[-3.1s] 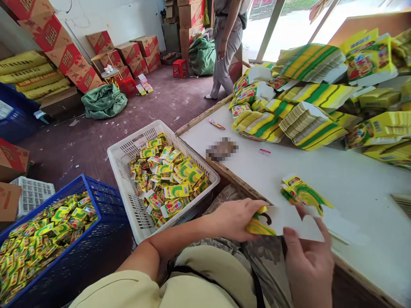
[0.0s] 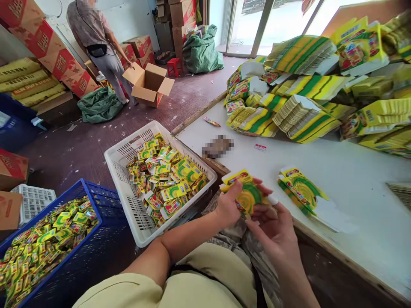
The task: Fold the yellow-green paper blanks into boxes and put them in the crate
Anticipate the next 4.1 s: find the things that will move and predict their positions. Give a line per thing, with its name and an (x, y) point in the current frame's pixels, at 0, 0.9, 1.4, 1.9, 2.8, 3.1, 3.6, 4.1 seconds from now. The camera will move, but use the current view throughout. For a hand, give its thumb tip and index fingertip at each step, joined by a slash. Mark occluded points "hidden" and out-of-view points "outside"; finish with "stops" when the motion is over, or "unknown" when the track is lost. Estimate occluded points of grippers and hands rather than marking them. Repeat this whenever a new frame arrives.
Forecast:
yellow-green paper box: (245, 192) (260, 200) (258, 209) (264, 207) (258, 208) (253, 210) (227, 192) hidden
left hand: (241, 182)/(259, 184) (254, 199)/(256, 199) (255, 232)/(254, 196) (260, 233)/(257, 196) (241, 216)/(247, 195) (240, 218)/(245, 201) (217, 201)/(219, 183) (218, 205)/(220, 190)
right hand: (250, 217)/(264, 200) (261, 210)/(258, 204) (263, 220)/(255, 216) (278, 213)/(262, 193) (258, 215)/(257, 197) (254, 220)/(249, 210) (271, 208)/(285, 200) (307, 202)/(324, 198)

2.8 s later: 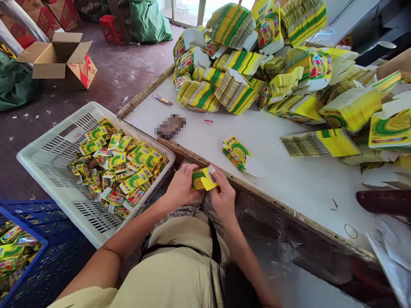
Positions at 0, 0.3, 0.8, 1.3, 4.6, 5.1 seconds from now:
yellow-green paper box: (204, 179) (200, 181) (178, 171) hidden hidden hidden
yellow-green paper box: (238, 152) (238, 152) (238, 152) (238, 152) (213, 196) (180, 180)
left hand: (197, 189)/(199, 169) (195, 191)/(197, 174) (175, 181)/(174, 164) (176, 185)/(177, 170) (210, 208)/(210, 187) (180, 194)/(175, 174)
right hand: (208, 184)/(205, 169) (205, 189)/(201, 182) (216, 175)/(225, 165) (240, 163)/(249, 157) unknown

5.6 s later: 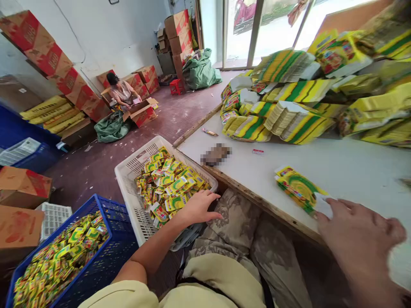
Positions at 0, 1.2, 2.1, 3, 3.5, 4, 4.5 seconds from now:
yellow-green paper box: (301, 188) (262, 198) (276, 212) (278, 229) (265, 219) (262, 219) (260, 214)
left hand: (225, 220)/(221, 198) (264, 199)/(273, 194) (260, 205)/(260, 179) (262, 242)/(273, 219) (255, 231)/(260, 208) (254, 231)/(260, 212) (256, 227)/(261, 206)
right hand: (323, 206)/(321, 200) (270, 217)/(284, 201) (296, 229)/(281, 217) (271, 215)/(260, 198) (269, 224)/(262, 206) (263, 233)/(258, 223) (259, 222)/(264, 201)

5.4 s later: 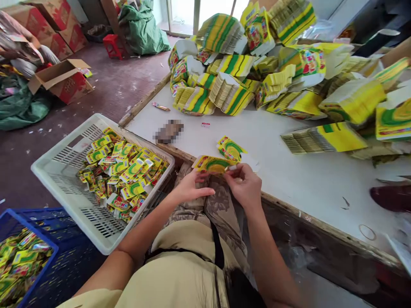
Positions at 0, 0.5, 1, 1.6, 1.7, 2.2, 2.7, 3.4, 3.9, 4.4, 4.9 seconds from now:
yellow-green paper box: (214, 164) (192, 177) (203, 177) (211, 185) (213, 189) (208, 188) (206, 185) (162, 164) hidden hidden hidden
yellow-green paper box: (231, 149) (231, 149) (231, 149) (231, 149) (231, 149) (231, 149) (231, 149) (233, 149) (200, 167) (211, 178) (211, 183)
left hand: (215, 192)/(212, 170) (186, 168)/(196, 171) (205, 172)/(203, 171) (213, 200)/(212, 175) (212, 202)/(217, 175) (208, 196)/(209, 172) (205, 195)/(207, 179) (169, 170)/(164, 157) (195, 160)/(208, 159) (207, 175)/(207, 171) (215, 200)/(214, 172)
right hand: (223, 173)/(229, 171) (198, 199)/(207, 189) (213, 185)/(211, 184) (221, 187)/(236, 167) (216, 184)/(213, 170) (212, 190)/(207, 176) (210, 195)/(206, 189) (238, 162)/(241, 154) (204, 185)/(213, 177) (212, 186)/(217, 185) (215, 187)/(213, 178)

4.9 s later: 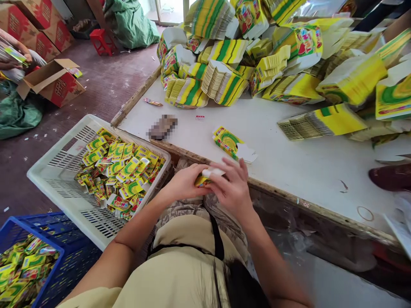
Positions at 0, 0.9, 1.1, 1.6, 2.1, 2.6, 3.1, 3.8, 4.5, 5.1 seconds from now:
yellow-green paper box: (229, 142) (229, 142) (229, 142) (229, 142) (229, 142) (228, 139) (195, 159) (208, 169) (209, 173) (207, 181)
left hand: (212, 194)/(210, 166) (205, 188)/(206, 169) (204, 185)/(206, 165) (203, 185)/(201, 167) (201, 184)/(200, 167) (141, 168)/(130, 157) (183, 149)/(202, 146) (182, 166)/(199, 153) (210, 191)/(207, 159) (205, 193)/(209, 173)
right hand: (211, 180)/(208, 172) (205, 175)/(200, 162) (197, 185)/(200, 163) (211, 180)/(205, 174) (204, 180)/(205, 165) (232, 154)/(236, 144) (201, 181)/(212, 162) (222, 177)/(218, 176) (223, 171)/(199, 167) (209, 179)/(203, 161)

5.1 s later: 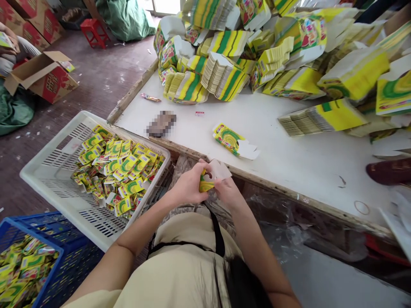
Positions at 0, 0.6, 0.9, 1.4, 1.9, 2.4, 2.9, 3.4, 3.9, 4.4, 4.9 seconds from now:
yellow-green paper box: (209, 179) (207, 172) (209, 169) (156, 160) hidden hidden hidden hidden hidden hidden hidden
yellow-green paper box: (229, 139) (229, 139) (229, 139) (229, 139) (229, 135) (227, 137) (196, 155) (208, 160) (212, 168) (221, 179) (210, 173)
left hand: (206, 191)/(210, 171) (203, 182)/(204, 165) (205, 180)/(206, 163) (158, 173)/(149, 157) (186, 176)/(185, 163) (200, 185)/(200, 174) (190, 146)/(201, 140) (203, 161)/(203, 152) (210, 187)/(204, 145) (215, 191)/(219, 164) (205, 183)/(204, 160)
right hand: (211, 177)/(205, 158) (213, 178)/(208, 174) (210, 179)/(208, 171) (229, 151)/(235, 141) (234, 150)/(236, 139) (235, 152)/(237, 139) (204, 175)/(211, 160) (206, 174)/(212, 166) (229, 172)/(218, 175) (213, 173)/(206, 162) (217, 178)/(211, 163)

